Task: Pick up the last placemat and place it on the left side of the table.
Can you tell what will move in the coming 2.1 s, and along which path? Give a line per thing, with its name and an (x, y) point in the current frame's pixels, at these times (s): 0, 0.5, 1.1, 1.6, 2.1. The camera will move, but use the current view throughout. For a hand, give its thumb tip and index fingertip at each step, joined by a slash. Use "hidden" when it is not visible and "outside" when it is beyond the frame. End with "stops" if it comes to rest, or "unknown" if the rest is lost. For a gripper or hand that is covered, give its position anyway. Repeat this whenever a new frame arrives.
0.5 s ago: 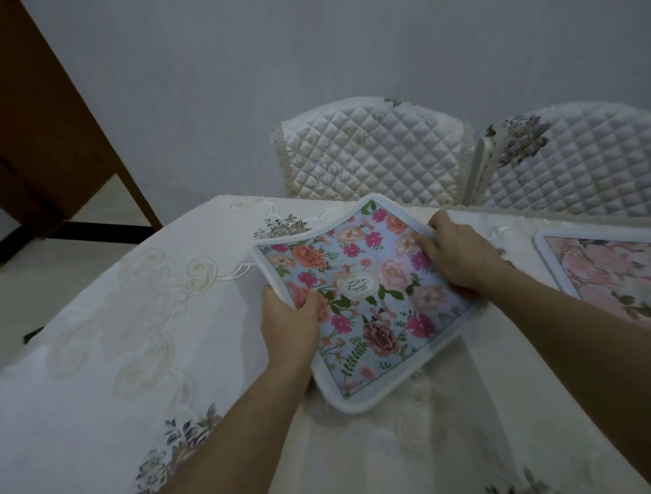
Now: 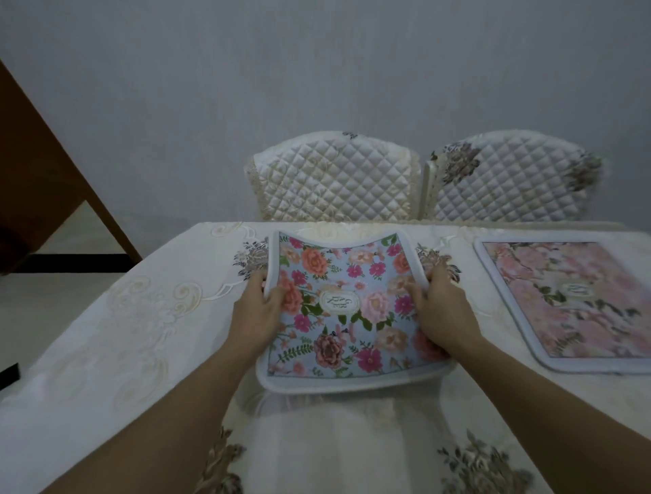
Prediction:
blue floral placemat: (346, 310) (343, 283) (342, 285) (334, 287) (336, 287)
left hand: (282, 282)/(282, 281) (302, 266)/(284, 258) (283, 277)/(271, 273) (311, 267)/(306, 238) (314, 275)/(302, 246)
right hand: (410, 283)/(423, 288) (395, 272)/(419, 273) (391, 283)/(419, 282) (360, 271)/(370, 250) (352, 276)/(367, 246)

